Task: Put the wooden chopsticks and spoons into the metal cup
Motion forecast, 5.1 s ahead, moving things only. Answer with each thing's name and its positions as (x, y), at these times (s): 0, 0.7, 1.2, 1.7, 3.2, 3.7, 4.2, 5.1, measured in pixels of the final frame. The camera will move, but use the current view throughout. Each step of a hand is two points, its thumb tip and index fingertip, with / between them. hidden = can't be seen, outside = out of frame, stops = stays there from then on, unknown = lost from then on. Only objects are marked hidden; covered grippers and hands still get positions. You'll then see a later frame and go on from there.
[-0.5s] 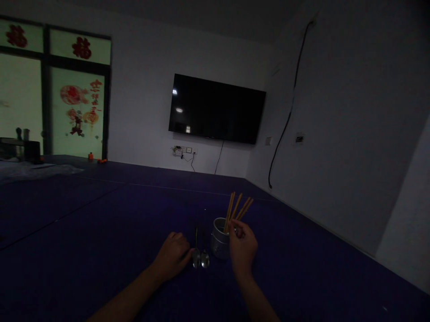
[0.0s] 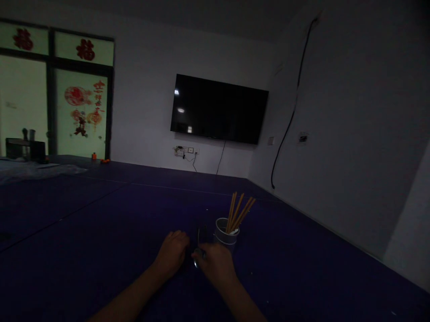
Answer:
metal spoon: (198, 251) (198, 249) (197, 248) (195, 242) (190, 233) (209, 235) hidden hidden
left hand: (184, 245)/(187, 251) (182, 249)/(185, 257) (183, 250)/(186, 257) (183, 244)/(189, 245) (190, 234)/(190, 240) (193, 245)/(194, 236) (180, 247)/(194, 242) (182, 251)/(195, 246)
right hand: (196, 255)/(198, 256) (194, 264)/(200, 262) (194, 261)/(199, 261) (194, 253)/(195, 252) (190, 251)/(193, 234) (215, 231)/(206, 239) unknown

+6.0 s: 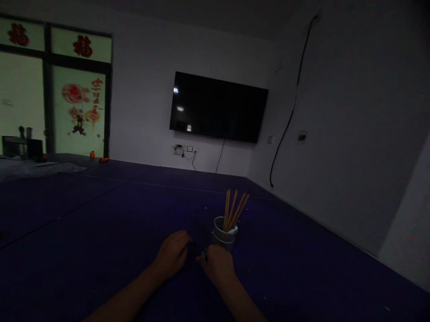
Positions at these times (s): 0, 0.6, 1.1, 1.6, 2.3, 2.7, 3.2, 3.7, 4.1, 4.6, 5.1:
metal cup: (224, 235) (224, 235) (224, 235) (224, 235) (224, 235) (224, 235) (224, 235) (224, 235) (224, 235) (226, 232) (259, 232)
bunch of wooden chopsticks: (232, 211) (232, 211) (232, 211) (232, 211) (232, 211) (232, 211) (232, 211) (232, 211) (232, 211) (233, 210) (270, 214)
metal spoon: (204, 250) (202, 241) (185, 229) (187, 240) (231, 243) (247, 222) (240, 222) (237, 225) hidden hidden hidden
white soup spoon: (233, 230) (233, 230) (233, 230) (233, 230) (233, 230) (233, 230) hidden hidden hidden (234, 229) (269, 231)
left hand: (182, 249)/(194, 245) (183, 248)/(194, 244) (193, 240)/(193, 240) (189, 241)/(192, 244) (195, 244)/(196, 235) (191, 242)/(191, 245) (191, 242)/(191, 246) stops
right hand: (201, 259)/(206, 259) (204, 255)/(204, 256) (193, 253)/(193, 252) (195, 244)/(193, 235) (227, 243)/(219, 240) (246, 220)/(241, 223) (235, 220)/(232, 224) (230, 221)/(234, 221) (233, 221)/(261, 218) (217, 229)/(237, 221) (246, 225)/(274, 227)

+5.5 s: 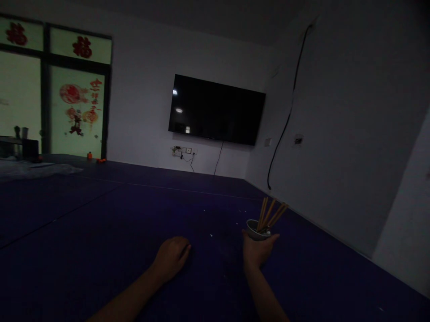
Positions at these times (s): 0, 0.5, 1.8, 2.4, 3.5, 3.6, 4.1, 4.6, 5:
left hand: (189, 246)/(189, 252) (190, 252)/(195, 230) (193, 265)/(202, 256) (193, 265)/(201, 257) (191, 266)/(201, 254) (190, 266)/(201, 253) (190, 263)/(198, 252) (193, 252)/(195, 249) (194, 252)/(191, 258)
right hand: (244, 226)/(280, 234) (202, 250)/(191, 248) (192, 265)/(184, 267) (192, 265)/(185, 267) (193, 265)/(186, 269) (193, 265)/(185, 268) (193, 263)/(185, 264) (207, 248)/(195, 245) (244, 231)/(243, 221)

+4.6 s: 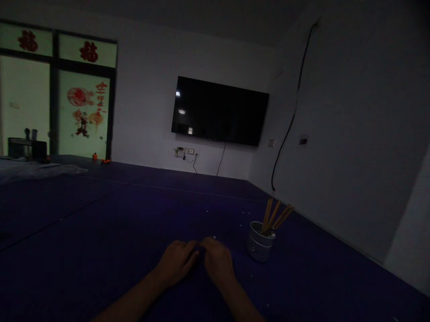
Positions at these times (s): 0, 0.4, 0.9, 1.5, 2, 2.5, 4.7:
metal cup: (261, 241) (261, 241) (262, 236) (224, 224) (194, 239) hidden (146, 218)
bunch of wooden chopsticks: (274, 217) (274, 217) (272, 216) (226, 200) (191, 212) hidden (143, 192)
metal spoon: hidden hidden hidden (237, 212) (205, 221) hidden (155, 201)
metal spoon: hidden hidden hidden (243, 221) (213, 226) hidden (159, 201)
white soup spoon: (272, 235) (272, 235) (271, 235) (232, 219) (201, 229) hidden (152, 206)
left hand: (197, 254)/(199, 250) (197, 253)/(195, 259) (197, 254)/(193, 262) (200, 254)/(196, 234) (202, 252)/(195, 226) unknown
right hand: (210, 249)/(199, 246) (249, 233)/(247, 223) (256, 237)/(251, 227) (229, 232)/(221, 226) (202, 245)/(193, 241) (200, 249)/(189, 238) (194, 254)/(187, 254)

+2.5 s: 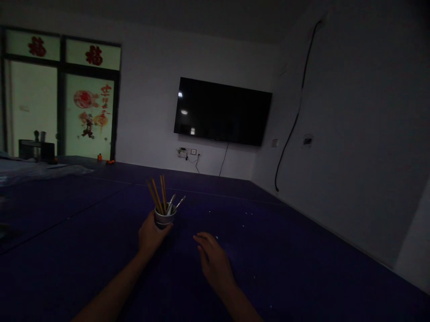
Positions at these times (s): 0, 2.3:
right hand: (203, 249)/(192, 238) (197, 254)/(189, 254)

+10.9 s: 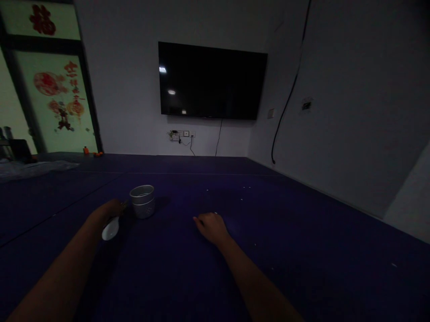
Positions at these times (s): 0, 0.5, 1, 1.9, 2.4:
right hand: (194, 219)/(199, 226) (194, 218)/(199, 224) (201, 207)/(205, 215) (234, 192)/(227, 206) (243, 195)/(227, 206)

